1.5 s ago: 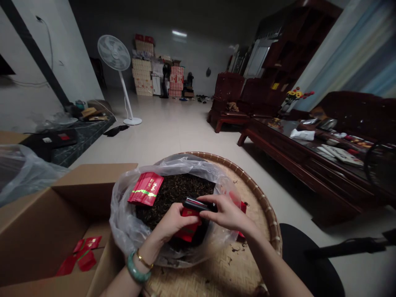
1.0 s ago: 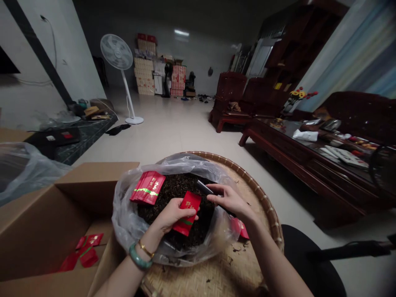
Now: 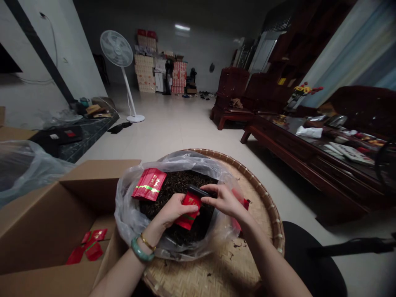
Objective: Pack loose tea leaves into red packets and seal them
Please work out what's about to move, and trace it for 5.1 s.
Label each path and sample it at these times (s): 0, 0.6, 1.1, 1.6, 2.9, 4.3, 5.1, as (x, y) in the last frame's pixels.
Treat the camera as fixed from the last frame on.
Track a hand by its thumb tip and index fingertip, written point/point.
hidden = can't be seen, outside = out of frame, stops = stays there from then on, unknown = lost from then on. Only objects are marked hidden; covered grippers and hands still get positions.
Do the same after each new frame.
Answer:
black handheld heat sealer: (204, 194) (217, 189) (226, 201) stops
red tea packet: (188, 211) (193, 208) (191, 213) (100, 211) hidden hidden hidden
red tea packet: hidden hidden hidden hidden (185, 204) (191, 211) (192, 205)
left hand: (200, 208)/(198, 205) (204, 208)/(200, 200) (194, 192)/(196, 199) (180, 190)/(181, 182) (182, 196)/(181, 195) (190, 205)/(192, 202) (184, 202)/(187, 196)
right hand: (201, 199)/(198, 191) (207, 190)/(205, 187) (198, 200)/(197, 202) (182, 186)/(180, 171) (195, 197)/(192, 187) (199, 197)/(199, 199) (197, 209)/(191, 202)

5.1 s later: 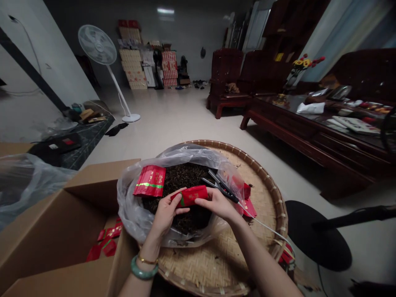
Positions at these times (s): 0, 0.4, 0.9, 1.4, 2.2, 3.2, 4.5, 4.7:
red tea packet: (191, 196) (189, 200) (184, 199) (179, 197) (176, 196) (177, 196) (189, 196) (191, 196)
handful of loose tea leaves: hidden hidden hidden hidden (205, 196) (203, 189) (198, 175) (195, 176)
left hand: (182, 194)/(186, 189) (179, 197)/(178, 187) (182, 204)/(183, 189) (180, 200)/(178, 188) (178, 200)/(175, 188) (178, 200)/(175, 188) (190, 200)/(187, 181) (190, 199)/(192, 186)
right hand: (195, 200)/(189, 194) (197, 195)/(189, 206) (204, 184)/(195, 193) (197, 211)/(195, 196) (200, 191)/(198, 186) (207, 178)/(202, 179) (203, 161)/(198, 166) (199, 162)/(194, 166)

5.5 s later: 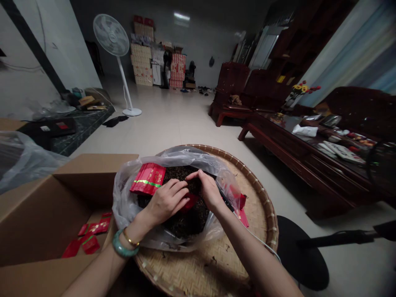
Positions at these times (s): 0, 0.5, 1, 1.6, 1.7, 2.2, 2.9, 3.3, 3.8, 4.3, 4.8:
left hand: (186, 197)/(188, 192) (182, 197)/(186, 193) (183, 197)/(186, 196) (184, 196)/(185, 195) (184, 196)/(185, 195) (185, 196)/(186, 195) (185, 198)/(185, 197) (187, 201)/(190, 188) (190, 210)/(192, 197) (193, 207)/(193, 199) (193, 191)/(191, 190)
right hand: (199, 169)/(188, 179) (191, 192)/(185, 184) (192, 195)/(187, 190) (195, 194)/(189, 194) (194, 196)/(188, 201) (194, 194)/(189, 192) (189, 211)/(190, 200) (186, 204)/(187, 203) (190, 205)/(192, 205) (191, 203)/(188, 204) (195, 190)/(196, 193)

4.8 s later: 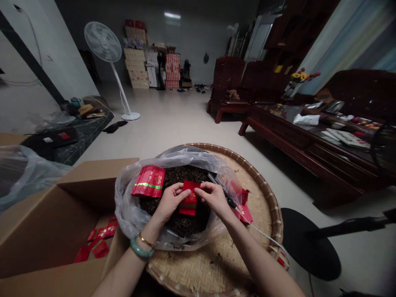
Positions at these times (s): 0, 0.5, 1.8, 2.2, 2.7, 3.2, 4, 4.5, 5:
black handheld heat sealer: (225, 194) (225, 194) (219, 185) (219, 185) (203, 194) (210, 180) (206, 185) (215, 178) (215, 184)
red tea packet: (189, 199) (192, 193) (190, 205) (189, 205) (192, 212) (191, 202) (190, 202) (190, 199) (191, 205)
left hand: (192, 191)/(191, 189) (199, 212)/(194, 206) (199, 199)/(197, 195) (198, 200)/(196, 195) (202, 207)/(200, 201) (199, 200)/(197, 198) (199, 200)/(196, 198) (197, 198)/(194, 195) (198, 194)/(197, 191)
right hand: (194, 189)/(196, 192) (200, 185)/(203, 189) (206, 188)/(206, 179) (215, 190)/(216, 177) (201, 203)/(197, 190) (206, 186)/(204, 178) (201, 191)/(199, 181) (211, 183)/(211, 175) (196, 189)/(197, 194)

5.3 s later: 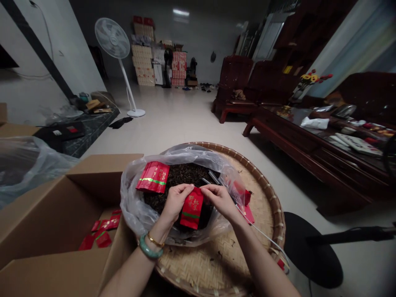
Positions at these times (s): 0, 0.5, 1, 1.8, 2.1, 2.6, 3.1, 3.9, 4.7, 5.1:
red tea packet: (192, 208) (163, 173) hidden hidden hidden hidden hidden hidden hidden hidden
red tea packet: hidden hidden (156, 172) (191, 196) (191, 191) (191, 197) (192, 196) (173, 191) stops
left hand: (196, 186)/(196, 192) (179, 184)/(182, 177) (162, 177)/(164, 173) (188, 193)/(187, 189) (184, 192)/(183, 187) (185, 193)/(186, 186) (189, 203)/(192, 188) (178, 193)/(174, 181) stops
right hand: (198, 190)/(197, 193) (202, 171)/(197, 165) (203, 177)/(201, 174) (203, 184)/(200, 184) (202, 189)/(199, 184) (196, 195)/(188, 196) (192, 194)/(185, 201) (188, 206)/(187, 189) (195, 190)/(194, 180) (200, 180)/(197, 178)

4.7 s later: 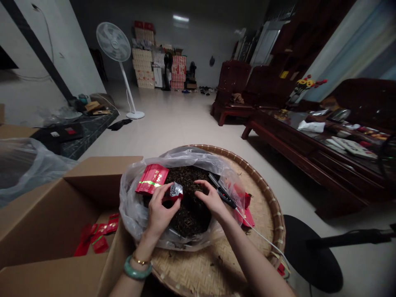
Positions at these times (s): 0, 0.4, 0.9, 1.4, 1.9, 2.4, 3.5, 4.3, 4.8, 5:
red tea packet: (173, 193) (174, 192) (177, 193) (179, 193) (185, 193) (184, 191) (183, 193) (179, 193) stops
handful of loose tea leaves: (200, 193) (198, 192) (199, 190) (201, 187) (207, 177) (195, 178) (186, 183) hidden hidden hidden
left hand: (177, 197)/(173, 185) (178, 197)/(175, 184) (180, 197)/(177, 184) (182, 197)/(179, 185) (187, 196)/(185, 183) (187, 195)/(184, 182) (186, 195)/(183, 180) (184, 196)/(180, 178) (183, 194)/(176, 178) (183, 195)/(176, 180)
right hand: (196, 193)/(195, 183) (200, 183)/(198, 181) (194, 191)/(193, 181) (207, 177)/(201, 176) (215, 166)/(208, 164) (201, 167)/(193, 169) (192, 189)/(183, 182) (186, 190)/(181, 179) (188, 185)/(183, 175) (186, 186)/(178, 177)

